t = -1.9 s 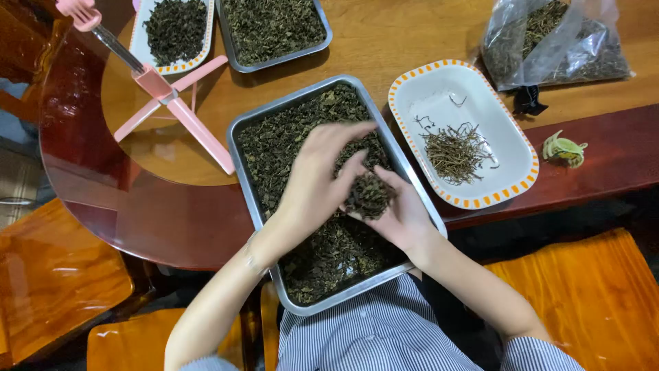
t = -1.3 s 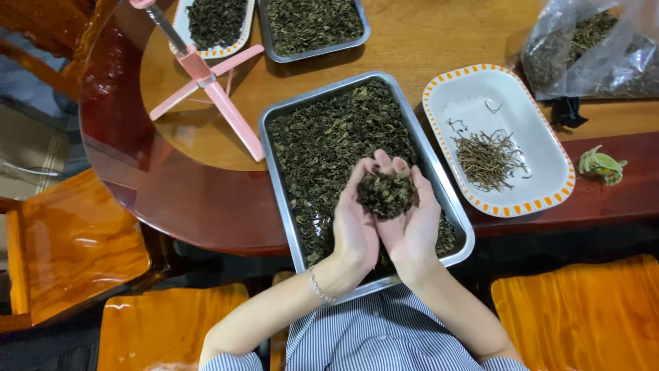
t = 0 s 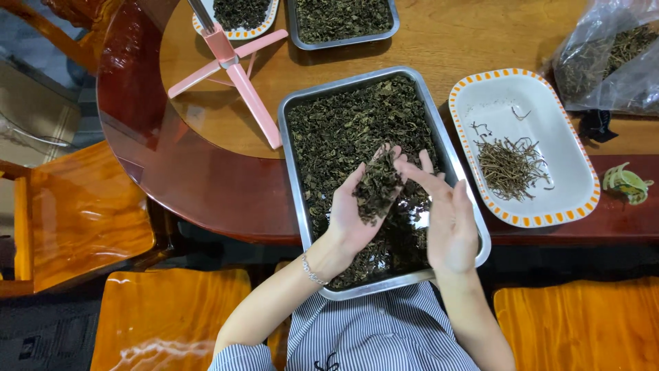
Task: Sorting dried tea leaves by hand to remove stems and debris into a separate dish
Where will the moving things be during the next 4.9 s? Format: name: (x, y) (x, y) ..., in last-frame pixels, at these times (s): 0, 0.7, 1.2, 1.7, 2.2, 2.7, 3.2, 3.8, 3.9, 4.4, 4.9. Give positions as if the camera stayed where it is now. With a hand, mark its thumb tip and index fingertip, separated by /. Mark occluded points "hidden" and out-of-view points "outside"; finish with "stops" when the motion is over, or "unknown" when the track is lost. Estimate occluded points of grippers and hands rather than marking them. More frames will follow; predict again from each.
handful of dried tea leaves: (378, 187) (373, 201) (374, 201) (372, 198) (371, 198) (372, 199) (371, 202) (373, 202) (373, 202) (376, 214) (372, 214)
left hand: (364, 163)/(389, 147) (357, 171)/(390, 158) (359, 173)/(392, 160) (351, 171)/(387, 154) (351, 169)/(388, 153) (353, 170)/(389, 156) (356, 172)/(390, 159) (357, 171)/(393, 161) (358, 172)/(393, 161) (390, 190)/(402, 180) (384, 188)/(394, 183)
right hand: (470, 182)/(405, 166) (391, 210)/(389, 202) (381, 214)/(379, 209) (392, 220)/(391, 215) (394, 201)/(390, 197) (399, 197)/(396, 194) (382, 201)/(382, 197) (393, 191)/(393, 192) (396, 192)/(399, 190) (400, 185)/(403, 186) (397, 185)/(395, 187)

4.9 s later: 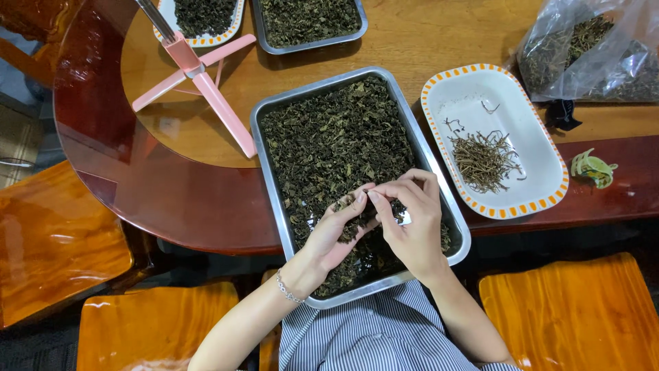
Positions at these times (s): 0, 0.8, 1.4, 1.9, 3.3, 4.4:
handful of dried tea leaves: (353, 220) (355, 219) (357, 227) (362, 226) (355, 234) (365, 222)
left hand: (363, 193)/(373, 186) (367, 196)/(372, 196) (368, 210)/(376, 212) (367, 195)/(379, 205) (360, 199)/(384, 195) (370, 200)/(386, 183)
right hand: (375, 190)/(373, 193) (376, 191)/(373, 191) (376, 200)/(382, 200) (494, 160)/(495, 153) (362, 219)/(363, 213) (493, 161)/(501, 160)

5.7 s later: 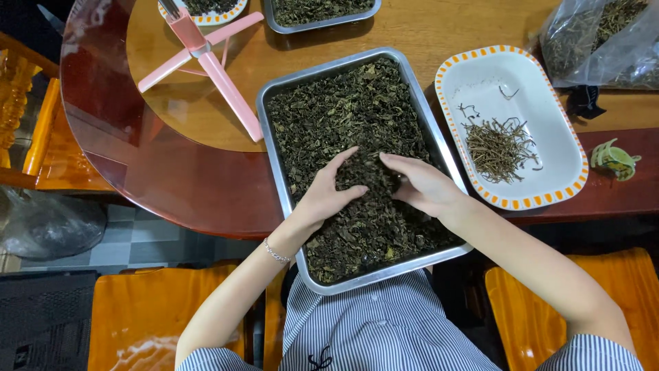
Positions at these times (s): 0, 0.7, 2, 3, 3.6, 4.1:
handful of dried tea leaves: (371, 173) (373, 176) (386, 185) stops
left hand: (366, 189)/(359, 147) (347, 173)/(362, 146) (374, 189)/(382, 168) (376, 188)/(373, 188) (366, 173)/(365, 175) (362, 179)/(366, 173)
right hand: (376, 154)/(367, 154) (400, 149)/(394, 155) (391, 177)/(400, 161) (392, 179)/(395, 166) (385, 175)/(368, 160) (395, 172)/(372, 160)

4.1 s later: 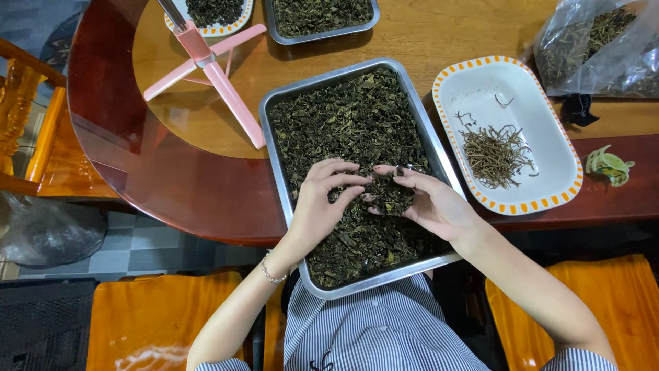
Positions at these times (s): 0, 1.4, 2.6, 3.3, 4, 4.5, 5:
left hand: (362, 187)/(366, 181) (371, 196)/(364, 198) (374, 218)/(371, 199) (379, 235)/(350, 177) (374, 236)/(352, 183) (383, 201)/(378, 173) (378, 188)/(382, 182)
right hand: (394, 180)/(372, 168) (391, 200)/(375, 184) (479, 162)/(476, 160) (416, 176)/(413, 175) (400, 164)/(403, 168) (392, 185)/(396, 184) (387, 192)/(391, 187)

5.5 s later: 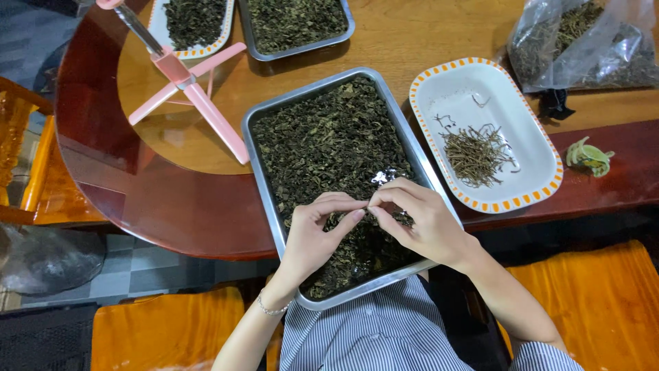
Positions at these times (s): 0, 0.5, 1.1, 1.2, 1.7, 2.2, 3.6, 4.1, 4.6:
small tea leaf with stem: (367, 208) (382, 225) (382, 248) (382, 248) (372, 245) hidden hidden hidden hidden
left hand: (362, 213)/(365, 203) (376, 235)/(383, 222) (374, 257)/(381, 245) (374, 255)/(380, 243) (363, 245)/(371, 240) (330, 232)/(328, 232) (343, 192)/(338, 162) (326, 171)/(327, 170) (324, 168)/(339, 166)
right hand: (374, 207)/(373, 207) (388, 223)/(385, 226) (388, 247)/(382, 253) (388, 247)/(382, 253) (382, 246)/(377, 253) (510, 181)/(505, 177) (341, 126)/(361, 142) (376, 145)/(360, 141) (374, 148)/(369, 142)

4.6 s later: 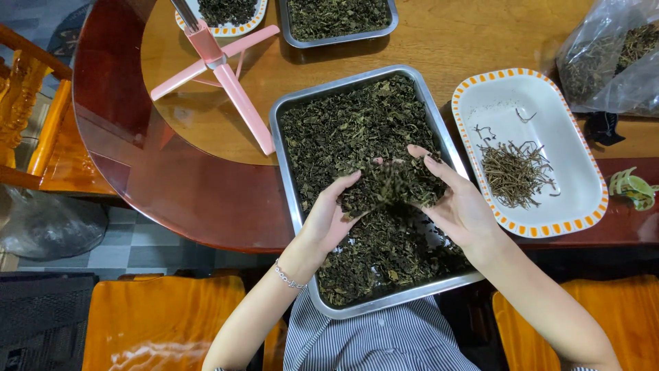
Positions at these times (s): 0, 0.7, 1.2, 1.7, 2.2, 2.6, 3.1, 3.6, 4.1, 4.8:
handful of dried tea leaves: (389, 184) (367, 193) (364, 196) (366, 199) (367, 199) (365, 200) (367, 193) (367, 199) stops
left hand: (361, 171)/(372, 169) (355, 177)/(368, 169) (366, 176)/(374, 172) (367, 182)/(370, 181) (367, 183)/(378, 175) (370, 180)/(386, 169) (385, 212)/(382, 183) (378, 196)/(376, 184) (357, 171)/(393, 170) (358, 167)/(396, 171)
right hand: (420, 156)/(410, 149) (404, 186)/(399, 180) (382, 195)/(384, 190) (385, 197)/(384, 192) (390, 205)/(390, 201) (386, 204)/(389, 201) (388, 197)/(388, 196) (396, 199)/(393, 197) (476, 171)/(478, 167) (391, 200)/(390, 200)

